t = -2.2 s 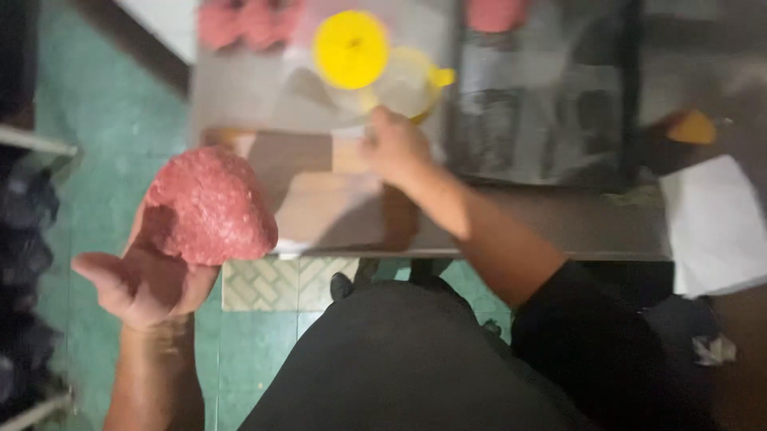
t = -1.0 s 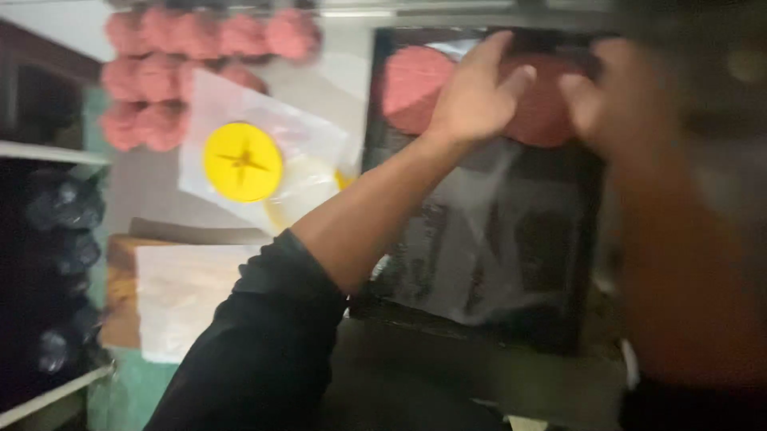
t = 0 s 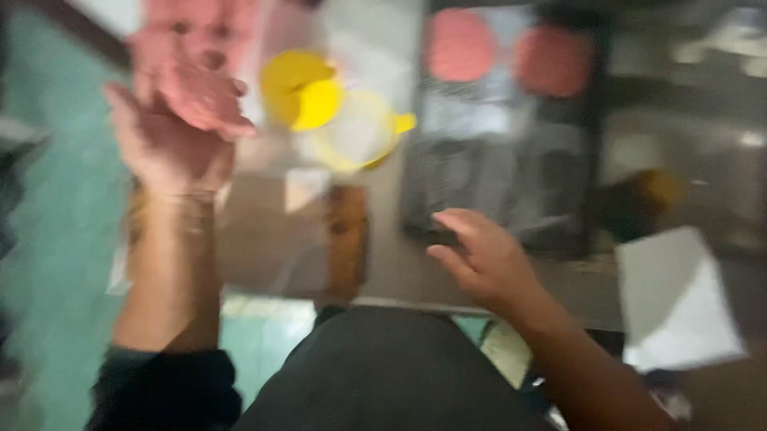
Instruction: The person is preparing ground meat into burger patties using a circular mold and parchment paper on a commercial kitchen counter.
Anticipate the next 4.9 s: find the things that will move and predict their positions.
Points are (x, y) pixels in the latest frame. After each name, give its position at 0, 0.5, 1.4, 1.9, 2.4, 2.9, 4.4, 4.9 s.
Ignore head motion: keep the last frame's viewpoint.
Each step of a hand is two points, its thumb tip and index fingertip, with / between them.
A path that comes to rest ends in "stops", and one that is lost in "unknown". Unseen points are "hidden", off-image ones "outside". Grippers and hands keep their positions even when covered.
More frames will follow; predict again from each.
ground meat portion: (201, 96) (226, 152) (255, 220) stops
yellow press disc: (300, 90) (300, 90) (324, 76) (171, 134) (9, 209) (68, 219) hidden hidden
translucent parchment sheet: (324, 96) (324, 96) (324, 96) (332, 73) (228, 173) (271, 205) hidden hidden
left hand: (137, 68)/(185, 30) (273, 227)/(267, 202) (313, 90)/(319, 66) (150, 144)/(147, 131) outside (30, 236)/(19, 224) unknown
right hand: (440, 249)/(444, 213) (299, 294)/(291, 258) (326, 259)/(321, 232) (370, 122)/(380, 109) (273, 193)/(280, 166) (318, 248)/(324, 218) unknown

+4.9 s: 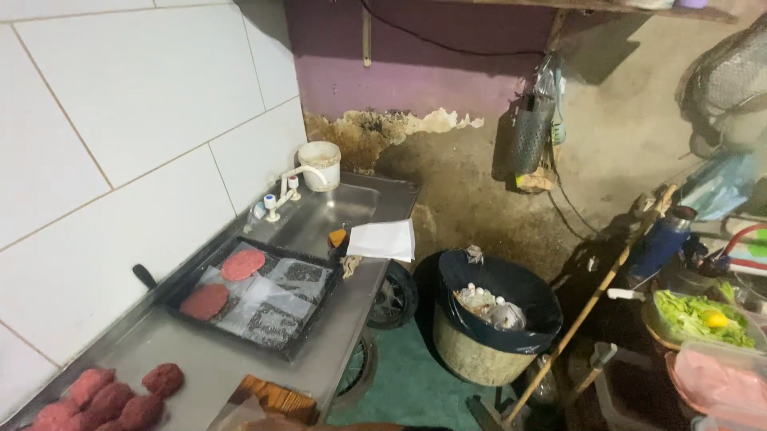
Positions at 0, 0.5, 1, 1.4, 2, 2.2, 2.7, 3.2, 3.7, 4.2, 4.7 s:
yellow ring mold: hidden outside outside outside outside outside outside outside outside outside (226, 404)

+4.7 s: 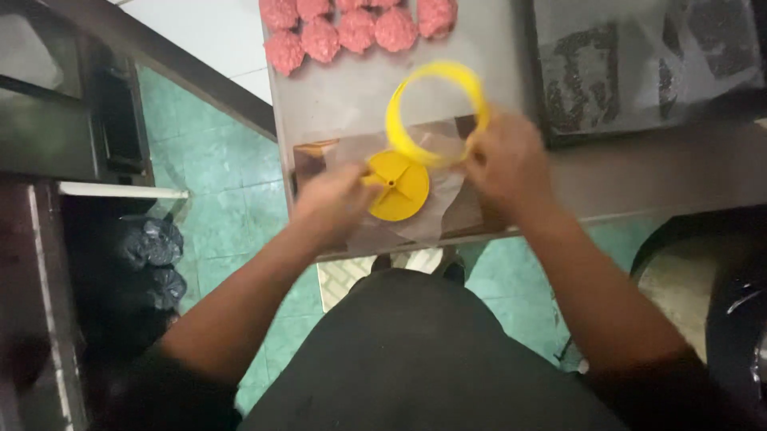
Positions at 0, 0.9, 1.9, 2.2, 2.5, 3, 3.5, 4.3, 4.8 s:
yellow press disc: (393, 184) (402, 181) (389, 183) (392, 176) (397, 170) (410, 173) (411, 183) (394, 176) (378, 185)
yellow ring mold: (437, 114) (485, 62) stops
left hand: (377, 191)/(365, 176) (399, 209)/(390, 179) (401, 194)/(380, 172) (401, 194)/(384, 171) (408, 184)/(384, 165) (420, 190)/(398, 175) (417, 202)/(395, 180) (404, 187)/(388, 163) (385, 206)/(372, 183)
right hand: (456, 164)/(475, 149) (453, 191)/(476, 133) (458, 191)/(479, 140) (459, 190)/(478, 139) (454, 193)/(474, 142) (456, 192)/(474, 142) (457, 191)/(478, 141) (461, 189)/(482, 138) (460, 194)/(473, 142)

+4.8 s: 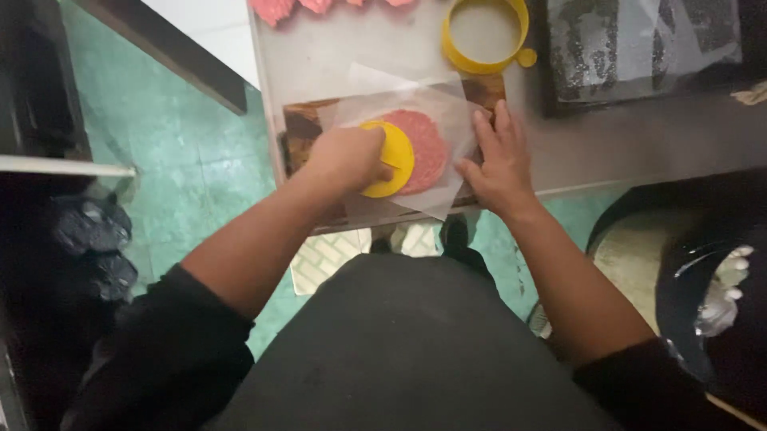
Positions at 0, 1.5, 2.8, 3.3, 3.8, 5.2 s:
ground meat portion: (415, 152) (415, 152) (415, 152) (415, 152) (401, 152) (275, 247)
yellow press disc: (381, 158) (415, 143) outside outside stops
translucent parchment sheet: (400, 146) (400, 146) outside outside stops
left hand: (389, 180)/(374, 156) (430, 155)/(403, 145) outside (338, 140)/(321, 137) (344, 244)/(330, 231) (187, 310)/(251, 206)
right hand: (463, 169)/(480, 115) (478, 143)/(469, 94) outside (455, 94)/(433, 67) (450, 120)/(449, 109) (443, 103)/(451, 90)

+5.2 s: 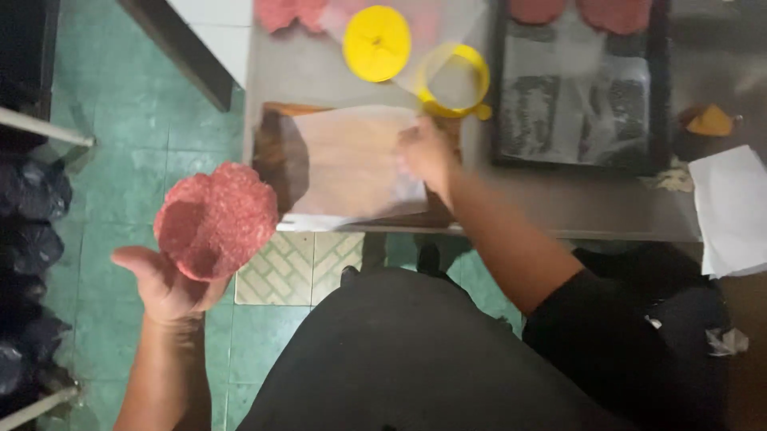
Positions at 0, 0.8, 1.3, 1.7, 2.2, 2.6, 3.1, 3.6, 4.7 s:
ground meat portion: (216, 221) (536, 67) (527, 60) (531, 68) stops
ground meat portion: (424, 22) (424, 22) (424, 22) (424, 22) (424, 22) (424, 22) (407, 32) (385, 46) (356, 179)
yellow press disc: (376, 43) (376, 43) (376, 43) (376, 43) (374, 50) (311, 76) (301, 77) stops
translucent parchment sheet: (405, 42) (405, 42) (405, 42) (405, 42) (405, 42) (397, 14) (599, 23) (632, 227) (401, 210)
left hand: (109, 256)/(202, 180) (543, 18)/(547, 28) (547, 19)/(505, 21) (484, 78)/(472, 49) (366, 42)/(365, 29) (304, 66)/(302, 60) (433, 48)/(449, 24) (394, 50)/(401, 39) (315, 141)/(327, 106)
right hand: (404, 134)/(413, 125) (570, 46)/(556, 45) (555, 33)/(538, 37) (610, 36)/(596, 32) (466, 77)/(460, 60) (431, 58)/(429, 57) (683, 94)/(700, 88) (667, 305)/(665, 296) (407, 212)/(408, 202)

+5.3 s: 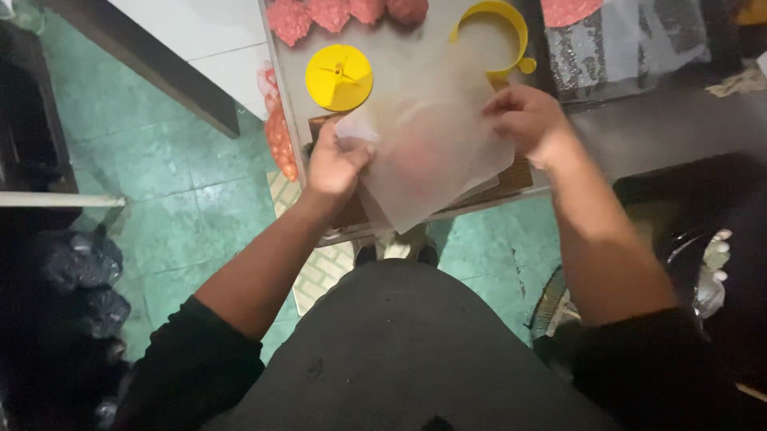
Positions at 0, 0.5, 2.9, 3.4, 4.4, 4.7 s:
yellow press disc: (339, 77) (339, 77) hidden (346, 91) (258, 115) (225, 108)
translucent parchment sheet: (425, 138) (426, 155) (416, 167) stops
wooden cutting board: (417, 165) (417, 165) (417, 165) (417, 165) (389, 164) (374, 157)
left hand: (370, 149)/(356, 120) (368, 151)/(340, 118) (360, 284)/(368, 292) (339, 107)/(338, 85) (231, 111)/(236, 100) (198, 100)/(200, 89)
right hand: (499, 124)/(490, 112) (381, 185)/(371, 131) outside (464, 350)/(479, 345) (467, 195)/(498, 189) (463, 173)/(495, 167)

